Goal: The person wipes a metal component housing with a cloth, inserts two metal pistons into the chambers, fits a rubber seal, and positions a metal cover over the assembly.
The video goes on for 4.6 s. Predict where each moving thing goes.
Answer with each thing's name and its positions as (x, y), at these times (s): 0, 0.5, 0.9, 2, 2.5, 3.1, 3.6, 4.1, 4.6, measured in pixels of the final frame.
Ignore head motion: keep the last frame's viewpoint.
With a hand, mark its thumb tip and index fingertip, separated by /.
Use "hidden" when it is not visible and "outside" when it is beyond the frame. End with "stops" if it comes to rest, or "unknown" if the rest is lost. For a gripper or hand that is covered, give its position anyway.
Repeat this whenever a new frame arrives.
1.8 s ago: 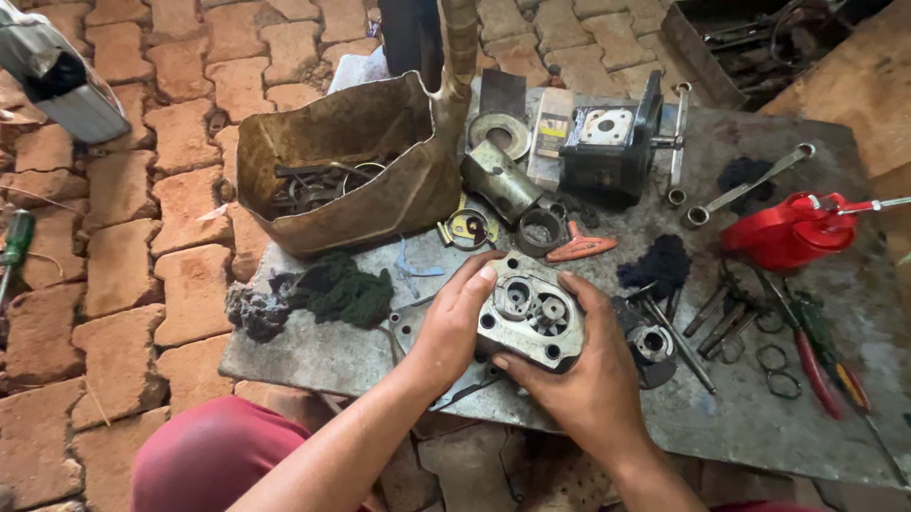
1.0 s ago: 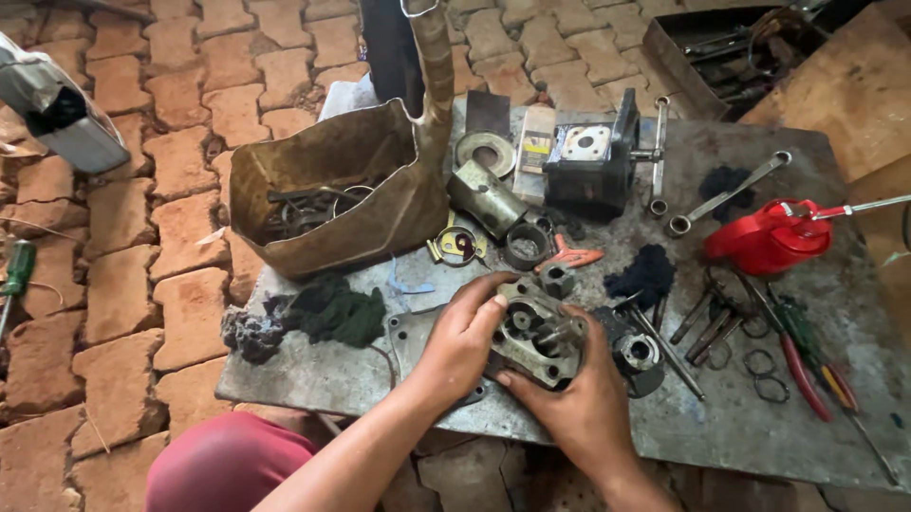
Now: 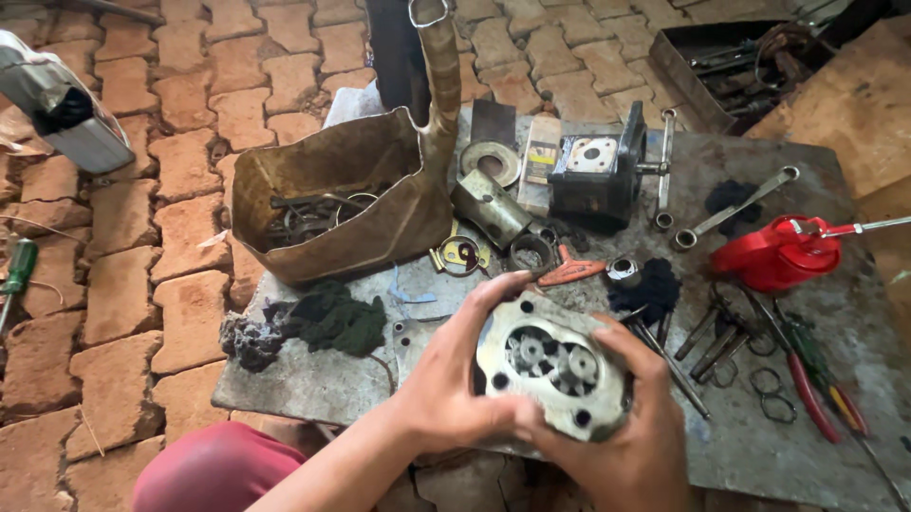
metal gear pump housing: (549, 367) (525, 428) (492, 439) (494, 441) (507, 402) (507, 396) (389, 347) (193, 284) (273, 316)
dark green cloth: (336, 317) (336, 317) (336, 317) (336, 317) (336, 317) (336, 317) (336, 317) (336, 317) (493, 319)
left hand: (535, 409)/(517, 276) outside/(495, 341) outside/(451, 353) outside/(452, 351) (505, 484)/(477, 321) (506, 473)/(476, 320) (417, 423)/(340, 274) (262, 327)/(97, 248) (329, 367)/(201, 269)
right hand: (522, 414)/(608, 331) (517, 500)/(564, 400) (527, 456)/(534, 397) (536, 429)/(522, 340) (537, 390)/(521, 337) (545, 369)/(518, 333) (522, 335)/(530, 299) (362, 351)/(381, 281) (515, 290)/(520, 276)

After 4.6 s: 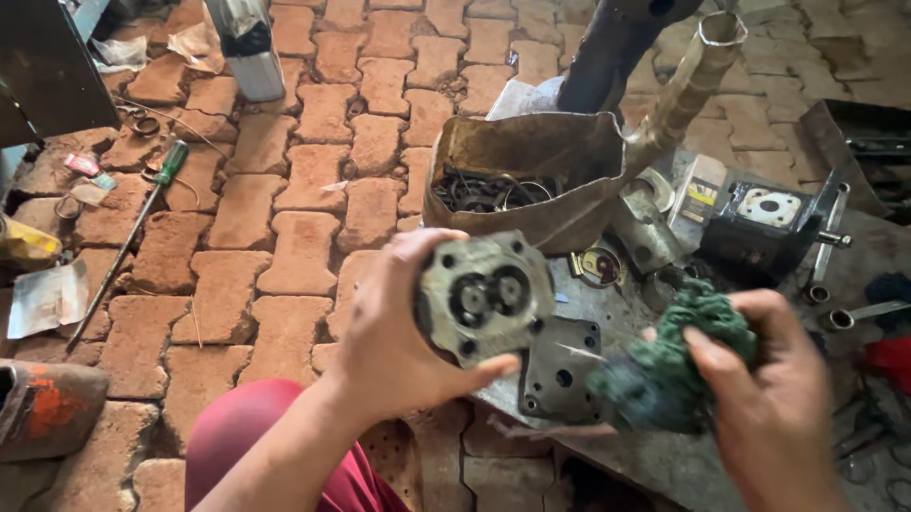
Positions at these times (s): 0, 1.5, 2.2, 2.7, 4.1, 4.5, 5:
metal gear pump housing: (485, 296) (557, 382) (560, 390) (572, 386) (578, 382) (577, 377) (562, 372)
dark green cloth: (672, 363) (582, 409) (611, 390) (634, 385) (592, 431) (621, 402) (621, 407)
left hand: (510, 358)/(449, 235) (559, 452)/(562, 329) (571, 459)/(568, 322) (571, 453)/(566, 318) (566, 449)/(574, 316) (576, 445)/(572, 312) (550, 433)/(568, 319)
right hand: (694, 341)/(700, 328) (580, 445)/(556, 400) (594, 428)/(569, 384) (612, 419)/(606, 370) (599, 487)/(570, 428) (613, 454)/(593, 410) (576, 427)/(570, 387)

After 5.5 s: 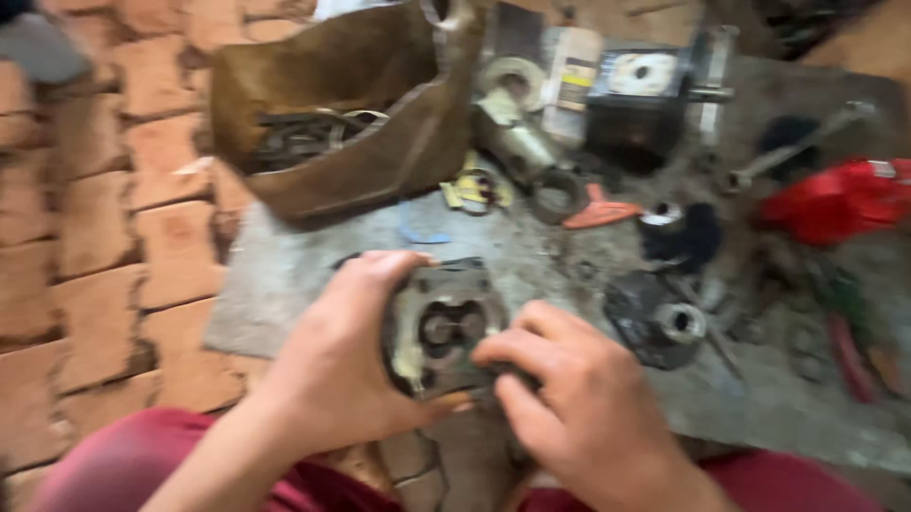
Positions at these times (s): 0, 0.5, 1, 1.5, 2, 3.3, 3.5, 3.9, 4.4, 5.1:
metal gear pump housing: (444, 330) (436, 328) (424, 325) (427, 326) (436, 328) (438, 330) (440, 330) (437, 326) (437, 320) (442, 317)
dark green cloth: (505, 368) (455, 375) (444, 333) (464, 337) (509, 346) (502, 295) (506, 296) (514, 338) (502, 303) (516, 359)
right hand: (499, 382)/(485, 357) (471, 400)/(437, 354) (456, 379)/(424, 338) (464, 356)/(456, 325) (509, 339)/(486, 310) (513, 326)/(498, 301) (510, 339)/(490, 311) (526, 350)/(500, 331) (524, 367)/(489, 325) (534, 368)/(519, 340)

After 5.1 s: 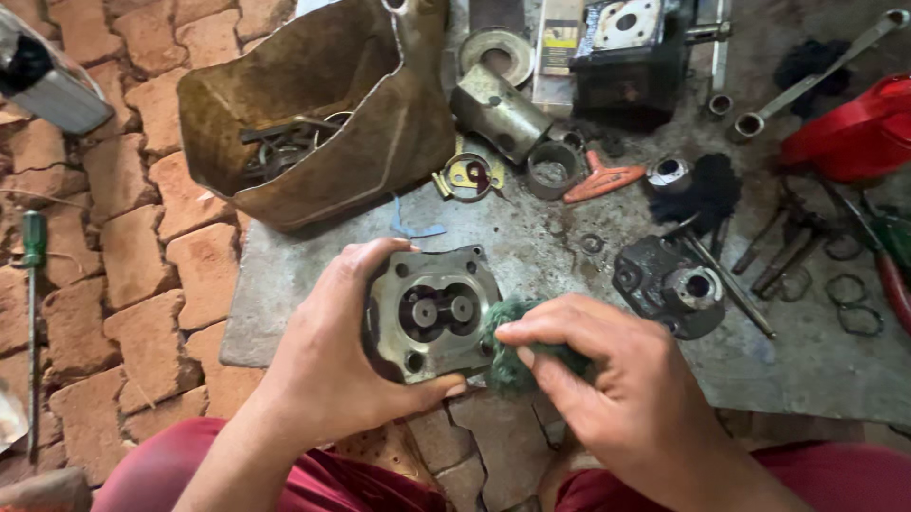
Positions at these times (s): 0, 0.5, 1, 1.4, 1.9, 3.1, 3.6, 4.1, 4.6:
metal gear pump housing: (431, 314) (437, 322) (427, 326) (419, 326) (419, 307) (425, 285) stops
dark green cloth: (524, 350) (550, 346) (578, 317) stops
red oil can: (854, 139) (854, 139) (854, 139) (906, 116) (845, 274) (636, 372) (644, 365) (654, 369) (640, 370)
left hand: (450, 384)/(399, 241) (453, 388)/(404, 244) (449, 390)/(394, 235) (439, 394)/(385, 248) (432, 377)/(386, 233) (437, 353)/(394, 209) (442, 353)/(398, 209) stops
right hand: (529, 360)/(510, 332) (585, 362)/(579, 328) (902, 127)/(869, 134) (861, 91)/(860, 92) (820, 269)/(817, 276) (721, 373)/(729, 392) (726, 370)/(726, 387) (729, 375)/(742, 394) (722, 371)/(743, 399)

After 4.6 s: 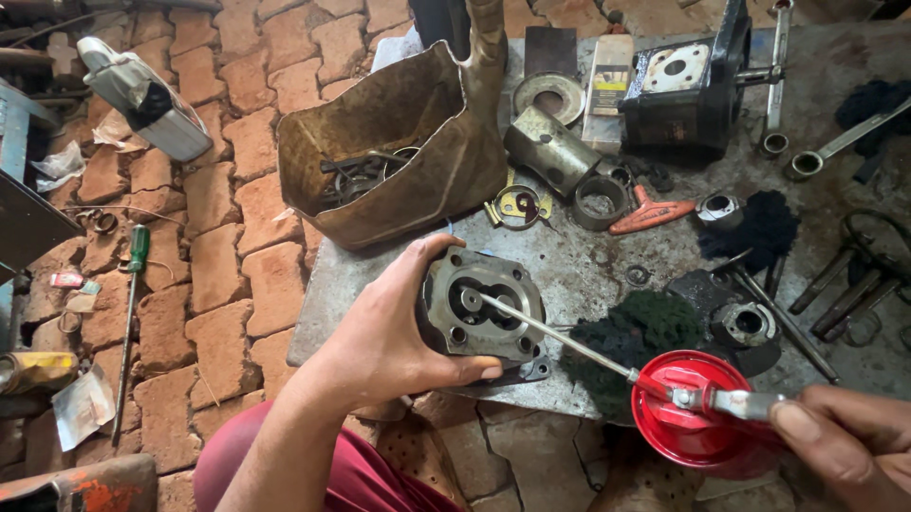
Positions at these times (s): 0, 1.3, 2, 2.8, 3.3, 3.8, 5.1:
metal gear pump housing: (483, 306) (482, 321) (487, 321) (482, 316) (485, 320) (484, 319) (461, 325)
red oil can: (700, 412) (711, 428) (783, 432) (798, 454) (744, 449) (809, 444) outside
left hand: (493, 371)/(457, 235) (486, 393)/(468, 251) (490, 395)/(470, 252) (485, 390)/(462, 243) (485, 395)/(471, 250) (486, 396)/(469, 249) (458, 394)/(448, 247)
right hand: (794, 419)/(821, 453) (811, 449)/(836, 464) (795, 429)/(835, 460) (803, 432)/(843, 470) (814, 425)/(853, 466) (836, 431)/(875, 479) outside

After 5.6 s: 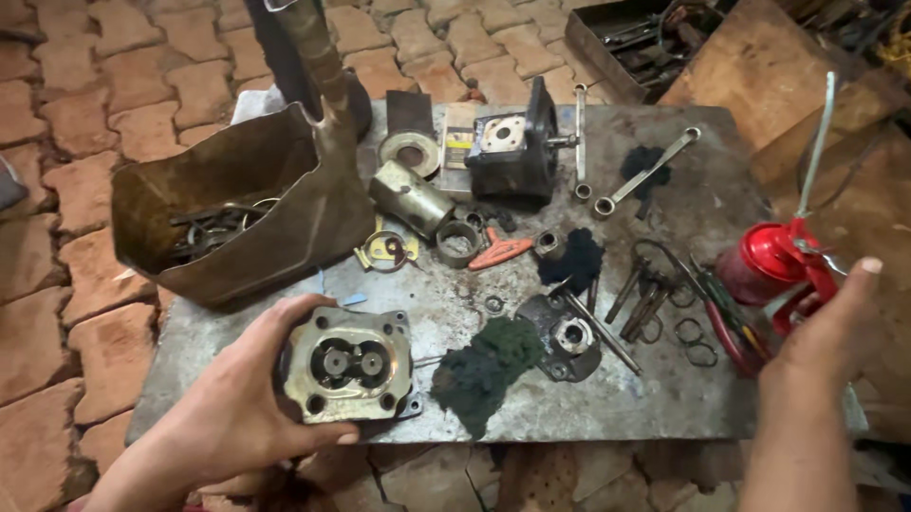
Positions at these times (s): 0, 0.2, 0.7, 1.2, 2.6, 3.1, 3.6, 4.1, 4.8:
metal gear pump housing: (349, 366) (345, 363) (343, 368) (345, 368) (338, 369) (339, 368) (338, 363) (319, 363) (319, 363)
dark green cloth: (487, 371) (487, 371) (487, 371) (487, 371) (487, 371) (476, 378) (532, 332) (616, 394) (482, 423)
red oil can: (769, 265) (764, 268) (748, 271) stops
small metal bushing: (572, 336) (572, 336) (572, 336) (583, 336) (539, 347) (519, 385) (600, 338) (567, 367) (514, 412)
left hand: (349, 433)/(322, 293) (350, 431)/(326, 291) (348, 439)/(325, 292) (353, 438)/(323, 296) (342, 442)/(321, 299) (342, 442)/(320, 299) (335, 450)/(311, 292) (424, 486)/(415, 399) (524, 450)/(495, 362)
right hand: (879, 262)/(828, 283) (870, 270)/(849, 269) (602, 338)/(632, 295) (561, 352)/(574, 307) (534, 358)/(530, 326) (480, 379)/(493, 327) (551, 331)/(573, 308) (637, 394)/(631, 351) (534, 378)/(514, 389)

